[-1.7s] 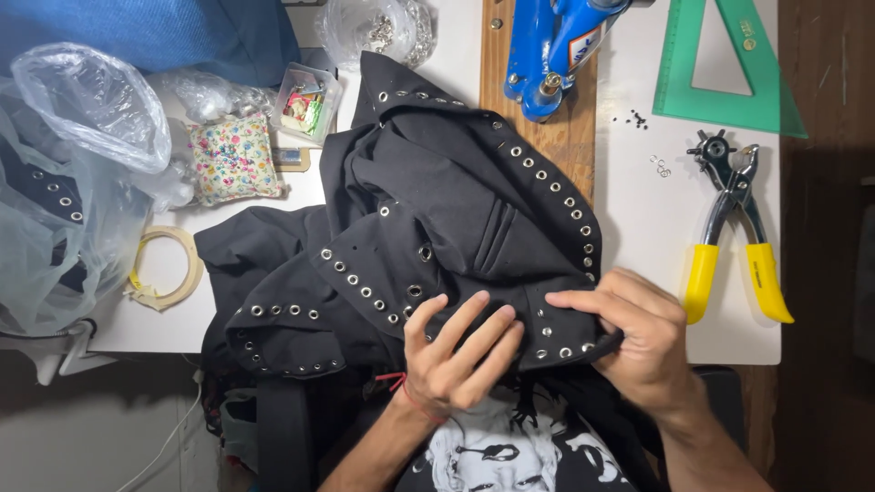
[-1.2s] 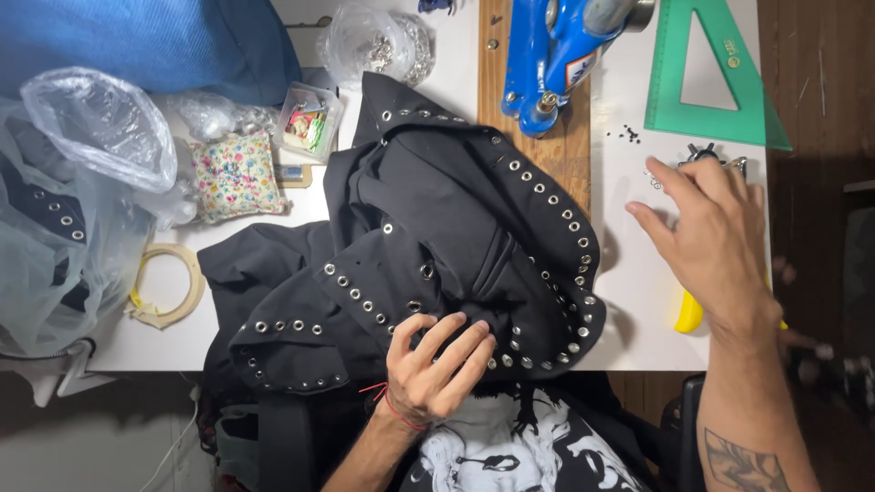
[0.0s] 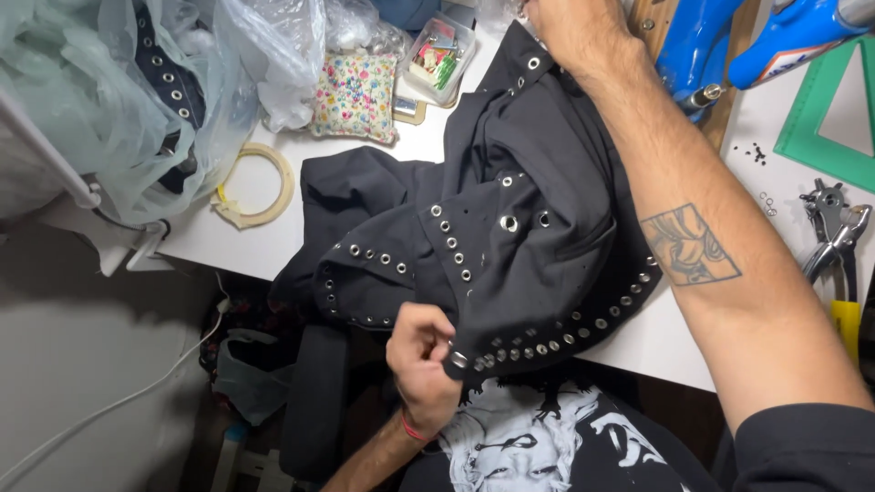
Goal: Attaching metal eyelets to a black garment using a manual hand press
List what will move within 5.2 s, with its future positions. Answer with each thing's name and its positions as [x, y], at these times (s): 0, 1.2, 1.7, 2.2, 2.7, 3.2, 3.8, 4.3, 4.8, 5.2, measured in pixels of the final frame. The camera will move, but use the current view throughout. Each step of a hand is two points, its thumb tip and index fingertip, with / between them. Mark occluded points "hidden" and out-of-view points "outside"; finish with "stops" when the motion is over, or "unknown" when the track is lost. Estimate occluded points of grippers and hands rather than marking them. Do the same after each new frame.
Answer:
black garment with eyelets: [485, 232] [490, 242] [495, 244] [497, 253] [502, 259] [504, 264] [496, 257] [495, 246] [499, 226] [490, 224]
small silver eyelet: hidden hidden [590, 274] [556, 379] [557, 377] [563, 377] hidden hidden hidden hidden
left hand: [471, 341]/[448, 334] [489, 357]/[514, 337] [515, 369]/[517, 356] [519, 388]/[526, 348] [519, 393]/[525, 352] [526, 403]/[534, 364] [547, 432]/[549, 364] [622, 392]/[620, 370] [646, 336]/[643, 269] [647, 274]/[640, 259]

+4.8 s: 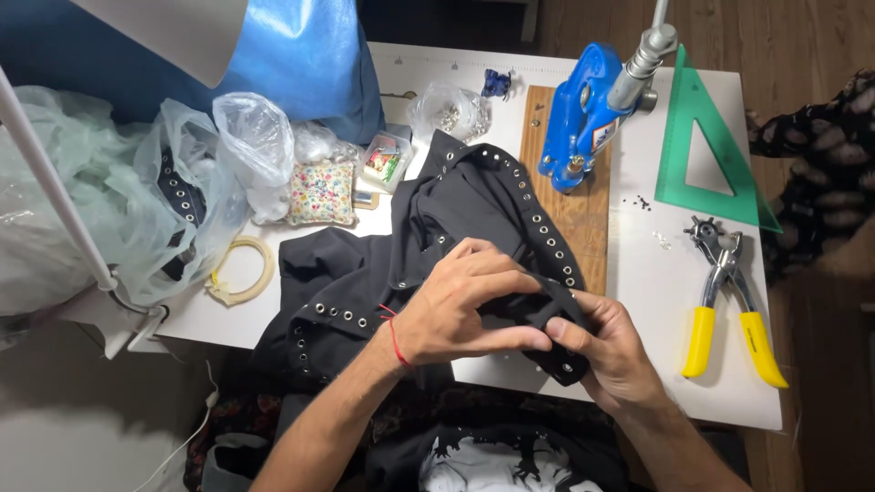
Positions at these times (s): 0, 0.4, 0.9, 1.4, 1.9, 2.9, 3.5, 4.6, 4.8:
black garment with eyelets: [431, 273] [426, 274] [428, 268] [441, 259] [448, 258] [446, 258] [444, 258] [437, 262] [437, 259]
left hand: [544, 340]/[536, 290] [540, 293]/[531, 282] [579, 268]/[578, 253] [574, 211]/[556, 182] [564, 169]/[557, 140] [571, 178]/[572, 172] [581, 163]/[578, 155] [578, 169]/[573, 156] [578, 170]/[572, 156]
right hand: [549, 322]/[534, 306] [543, 328]/[532, 317] [600, 307]/[589, 304] [588, 199]/[575, 202] [588, 156]/[584, 152] [600, 155]/[610, 154] [592, 165]/[588, 161] [659, 197]/[649, 186] [668, 185]/[678, 160]

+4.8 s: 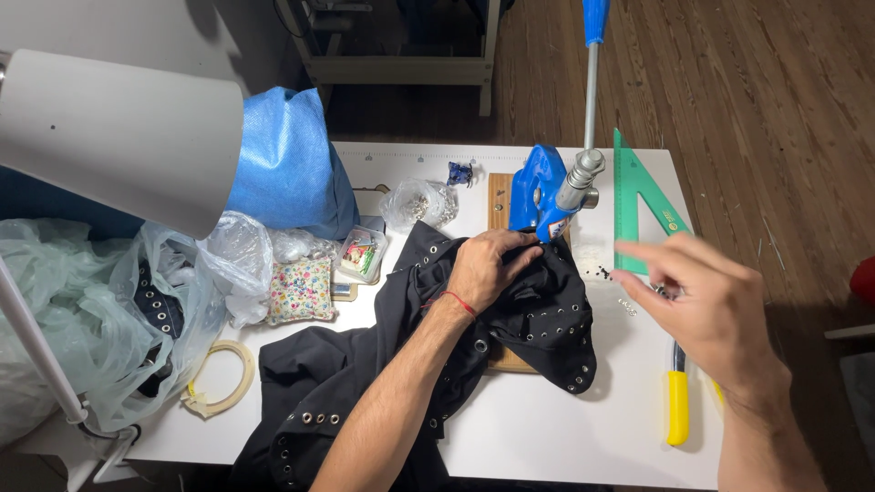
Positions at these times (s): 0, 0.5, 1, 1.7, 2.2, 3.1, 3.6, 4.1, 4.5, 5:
right hand: [618, 274]/[623, 253] [774, 362]/[801, 350] [846, 408]/[823, 434] [649, 305]/[654, 290] [638, 335]/[634, 317] [583, 491]/[586, 461] [592, 443]/[592, 443] [578, 264]/[577, 258] [609, 277]/[604, 271] [634, 319]/[629, 313]

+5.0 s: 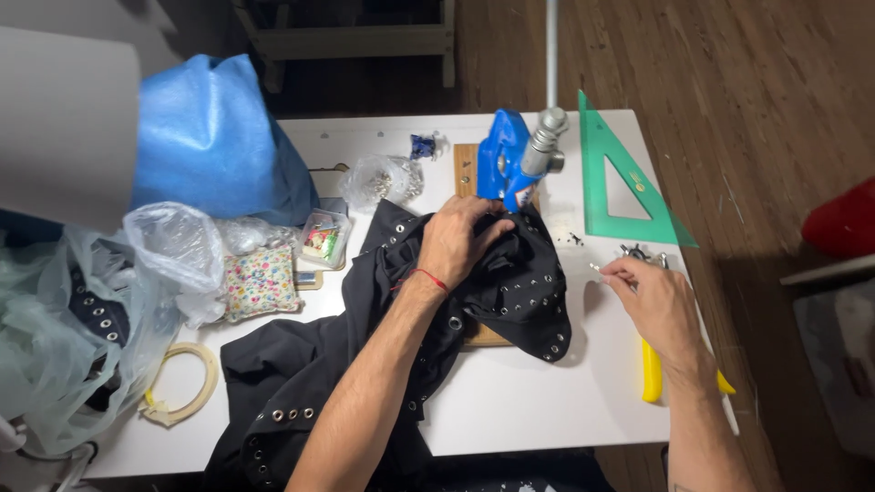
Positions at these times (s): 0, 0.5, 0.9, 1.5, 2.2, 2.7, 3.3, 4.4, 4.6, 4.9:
small metal washer: [602, 272] [626, 276] [633, 293] [627, 302] [610, 305] [546, 240] [516, 211] stops
right hand: [609, 279]/[603, 274] [629, 283]/[628, 280] [640, 300]/[637, 295] [631, 308]/[631, 303] [619, 308]/[615, 304] [553, 242]/[555, 232] [521, 210]/[525, 200] [514, 216]/[522, 207] stops

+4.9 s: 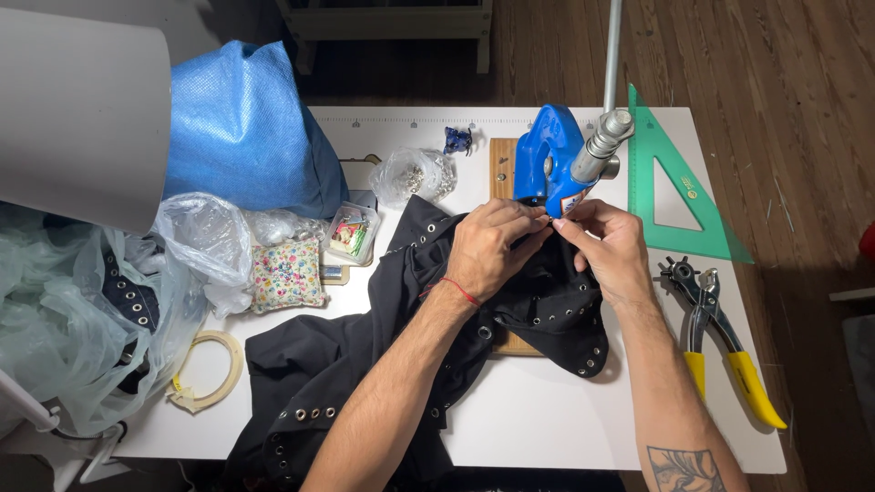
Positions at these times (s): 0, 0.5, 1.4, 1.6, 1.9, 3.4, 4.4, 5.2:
right hand: [554, 221]/[561, 219] [554, 218]/[559, 215] [569, 206]/[588, 183] [592, 189]/[608, 170] [550, 233]/[564, 219] [554, 233]/[566, 215] [555, 229]/[560, 223] [557, 229]/[559, 223]

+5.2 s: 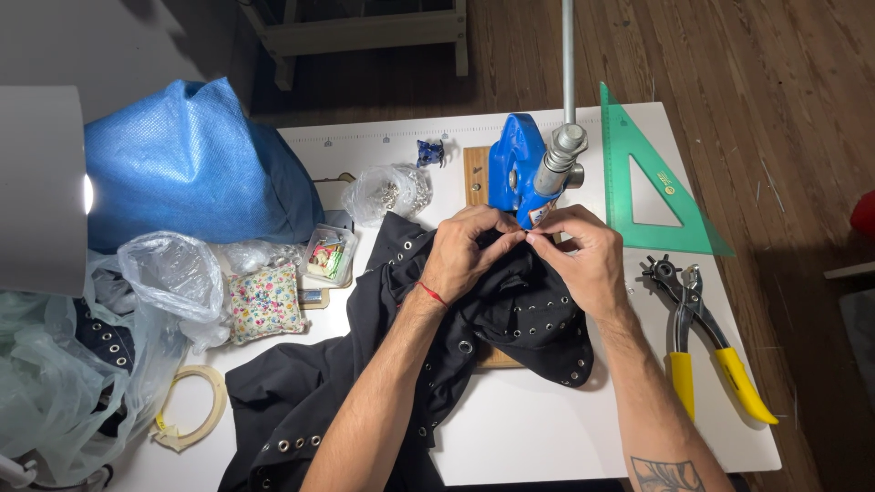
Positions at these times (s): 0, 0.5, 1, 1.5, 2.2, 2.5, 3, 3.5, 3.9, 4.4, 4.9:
blue-handled press lever: [567, 30] [567, 30] [567, 30] [567, 30] [567, 30] [567, 30] [567, 30] [567, 30] [567, 30] [567, 30] [627, 18]
right hand: [531, 237]/[533, 230] [532, 236]/[533, 230] [532, 232]/[535, 226] [531, 235]/[535, 225] [540, 233]/[543, 216] [603, 126]/[603, 104] [600, 148]/[600, 154] [533, 238]/[536, 228] [550, 210]/[563, 194] outside outside

